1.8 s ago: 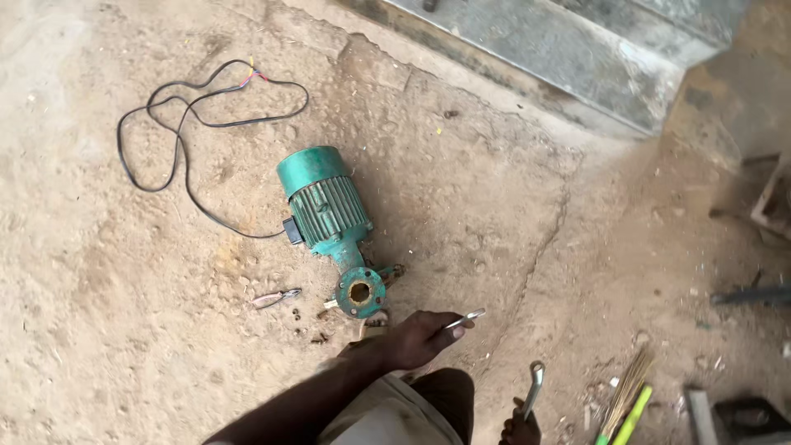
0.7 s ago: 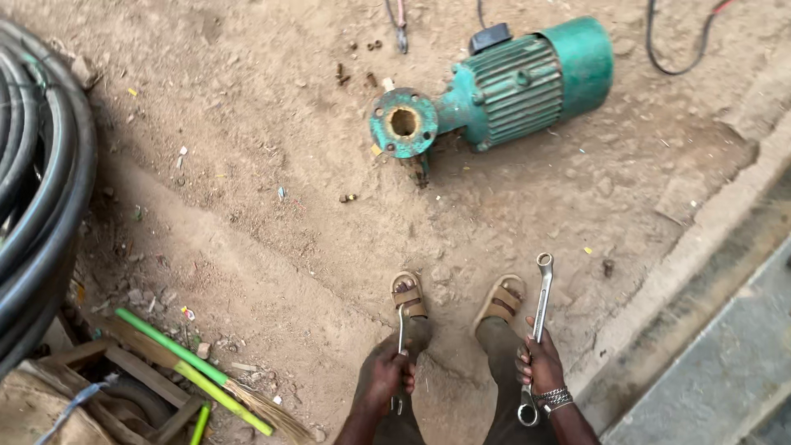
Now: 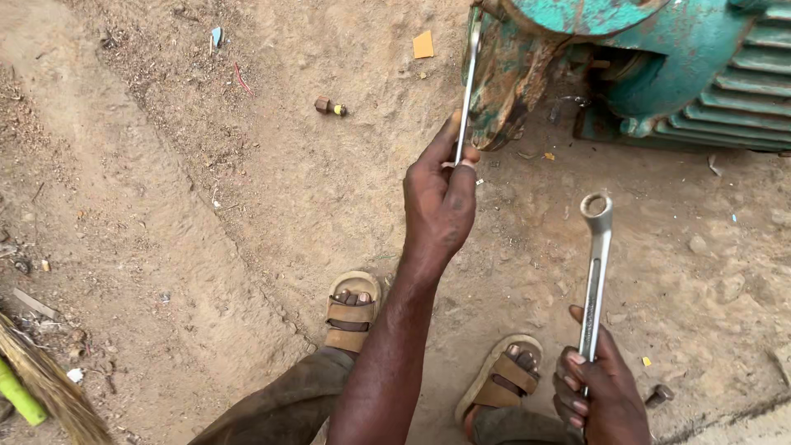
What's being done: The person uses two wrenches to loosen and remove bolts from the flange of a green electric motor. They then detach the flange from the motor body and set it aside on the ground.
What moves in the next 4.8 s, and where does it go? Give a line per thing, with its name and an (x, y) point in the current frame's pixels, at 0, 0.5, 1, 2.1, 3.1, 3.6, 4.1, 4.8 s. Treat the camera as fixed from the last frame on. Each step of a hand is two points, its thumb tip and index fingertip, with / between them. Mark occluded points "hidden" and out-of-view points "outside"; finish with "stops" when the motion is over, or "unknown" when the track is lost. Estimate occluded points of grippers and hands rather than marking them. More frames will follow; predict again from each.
open-ended steel wrench: (462, 130) (477, 137) (490, 156) (473, 135) (483, 110) (502, 127) (521, 125) (538, 108)
long offset ring wrench: (590, 328) (596, 256) (584, 232) (558, 202) (530, 187) (555, 246) (533, 112) (547, 74)
left hand: (466, 159)/(453, 118) (482, 166)/(472, 112) (497, 185)/(484, 135) (481, 166)/(466, 111) (487, 139)/(472, 104) (513, 149)/(490, 114) (548, 163)/(525, 99) (588, 168)/(561, 140)
right hand: (570, 355)/(569, 316) (587, 300)/(580, 239) (569, 271)/(578, 210) (540, 239)/(559, 167) (500, 238)/(552, 150) (553, 309)/(730, 317) (508, 142)/(528, 120) (535, 85)/(517, 85)

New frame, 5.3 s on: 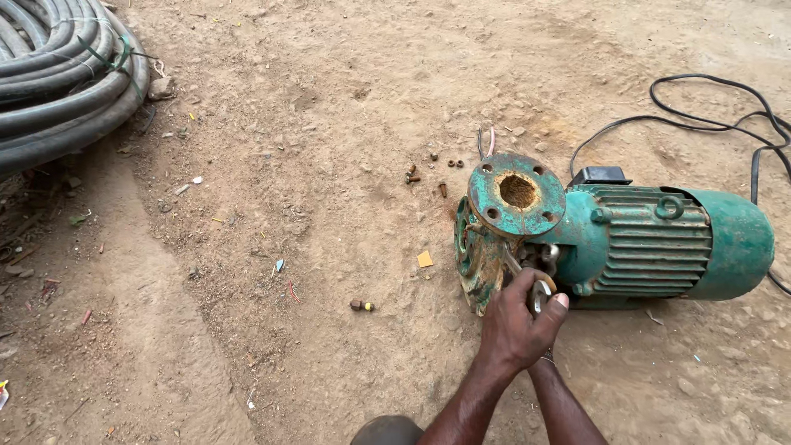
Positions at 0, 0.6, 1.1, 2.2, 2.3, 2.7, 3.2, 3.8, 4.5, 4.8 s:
open-ended steel wrench: (525, 278) (508, 305) (499, 298) (503, 303) (502, 301) (504, 301) (509, 288) (512, 303) (506, 301) (501, 298)
long offset ring wrench: (549, 266) (560, 350) (577, 324) (576, 346) (581, 344) (600, 298) (525, 279) (526, 282) (574, 332) (595, 337)
left hand: (561, 299)/(547, 294) (520, 311)/(491, 276) (506, 322)/(487, 277) (508, 295)/(488, 248) (511, 293)/(488, 246) (517, 287)/(492, 238) (518, 268)/(518, 252) (522, 282)/(490, 244) (516, 300)/(487, 248) (495, 302)/(493, 249)
right hand: (519, 284)/(510, 279) (551, 344)/(546, 298) (550, 305)/(557, 310) (563, 328)/(552, 288) (561, 321)/(545, 295) (540, 274)/(551, 286) (498, 293)/(507, 266) (512, 284)/(521, 262) (559, 313)/(565, 283) (560, 312)/(552, 293)

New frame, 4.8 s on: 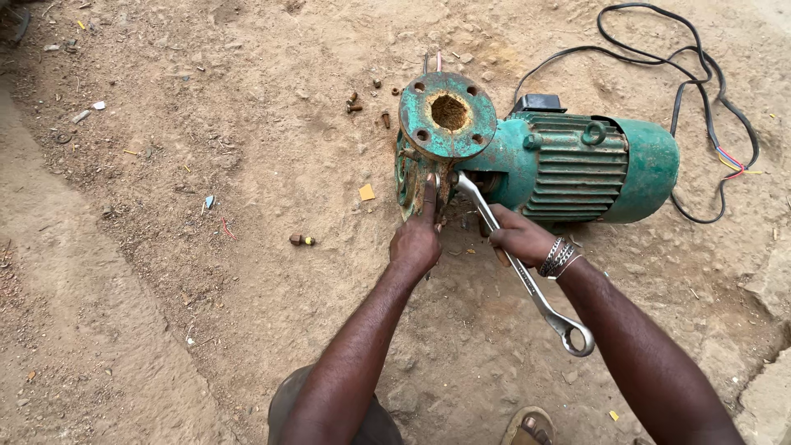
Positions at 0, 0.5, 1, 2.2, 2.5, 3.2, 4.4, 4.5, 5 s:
long offset ring wrench: (512, 256) (517, 219) (455, 208) (468, 286) (453, 301) (453, 301) (461, 314) (465, 310) (500, 264)
left hand: (427, 229)/(426, 177) (430, 224)/(423, 172) (448, 209)/(424, 185) (448, 229)/(419, 180) (441, 207)/(422, 175) (441, 198)/(420, 176) (431, 219)/(412, 180) (436, 216)/(415, 173) (446, 214)/(422, 188)
right hand: (485, 237)/(480, 219) (479, 206)/(484, 211) (439, 201)/(447, 177) (458, 263)/(469, 267) (454, 156)/(444, 177) (448, 161)/(448, 166) (447, 284)/(463, 268) (448, 284)/(468, 255) (477, 228)/(468, 198)

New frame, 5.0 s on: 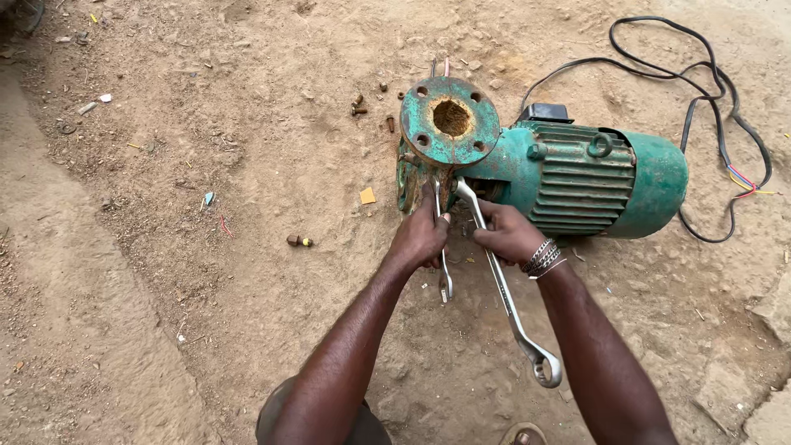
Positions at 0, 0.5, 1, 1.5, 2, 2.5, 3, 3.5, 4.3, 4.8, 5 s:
open-ended steel wrench: (441, 239) (448, 228) (447, 235) (429, 235) (446, 221) (446, 236) (443, 237) (436, 236) (428, 234) (442, 232) (448, 225)
long offset ring wrench: (497, 272) (459, 268) (478, 242) (525, 255) (460, 268) (456, 218) (454, 214) (452, 215) (511, 271) (490, 279) (454, 229)
left hand: (446, 218)/(423, 192) (446, 207)/(429, 190) (447, 214)/(421, 187) (433, 226)/(422, 178) (444, 201)/(430, 191) (448, 213)/(418, 183) (450, 215)/(419, 181) (458, 204)/(422, 163) (436, 225)/(422, 176) (448, 207)/(427, 188) (448, 201)/(445, 197)
right hand: (477, 235)/(469, 204) (446, 237)/(467, 189) (473, 223)/(488, 204) (490, 224)/(481, 214) (447, 245)/(454, 203) (436, 211)/(461, 187) (441, 209)/(459, 180) (442, 203)/(453, 174) (481, 233)/(473, 212) (465, 242)/(470, 218) (440, 235)/(457, 197)

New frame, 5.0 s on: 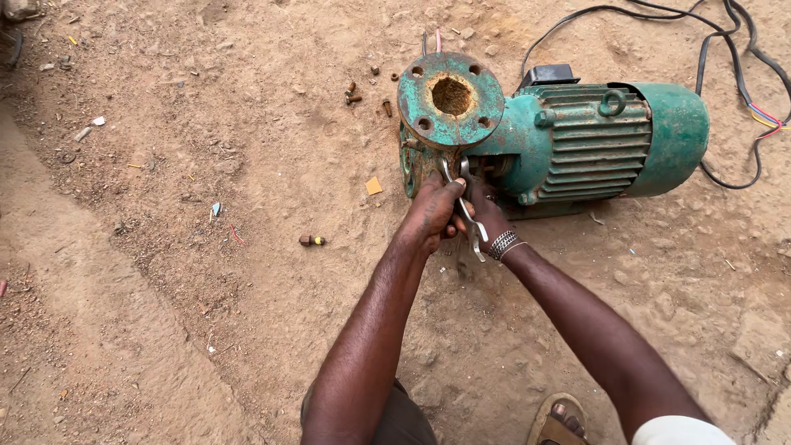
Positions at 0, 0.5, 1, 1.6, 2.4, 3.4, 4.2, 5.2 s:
open-ended steel wrench: (461, 208) (455, 220) (446, 217) (444, 217) (452, 203) (408, 295) stops
long offset ring wrench: (467, 210) (492, 199) (518, 254) (541, 216) (475, 229) (476, 294) stops
left hand: (457, 182)/(453, 178) (456, 197)/(426, 173) (451, 207)/(423, 162) (448, 206)/(425, 160) (448, 174)/(439, 161) (400, 180)/(398, 175) (426, 155)/(415, 162) (423, 125)/(432, 153)
right hand: (452, 217)/(465, 176) (486, 179)/(505, 169) (491, 218)/(487, 189) (478, 190)/(491, 200) (459, 210)/(472, 175) (438, 149)/(433, 166) (447, 144)/(450, 145) (446, 157)/(447, 133)

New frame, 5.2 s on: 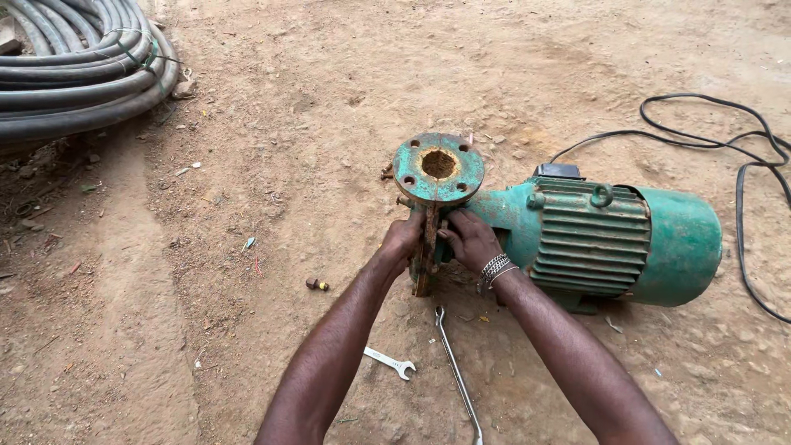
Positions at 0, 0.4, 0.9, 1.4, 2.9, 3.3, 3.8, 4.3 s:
left hand: (421, 196)/(432, 226) (423, 215)/(416, 217) (421, 224)/(413, 234) (413, 213)/(412, 234) (422, 209)/(414, 232) (423, 207)/(412, 227) (426, 206)/(423, 233) (411, 244)/(401, 279)
right hand: (435, 226)/(441, 206) (433, 213)/(435, 233) (435, 217)/(434, 228) (430, 221)/(437, 218) (446, 231)/(450, 234) (446, 227)/(448, 221) (461, 269)/(457, 260) (471, 386)/(476, 376)

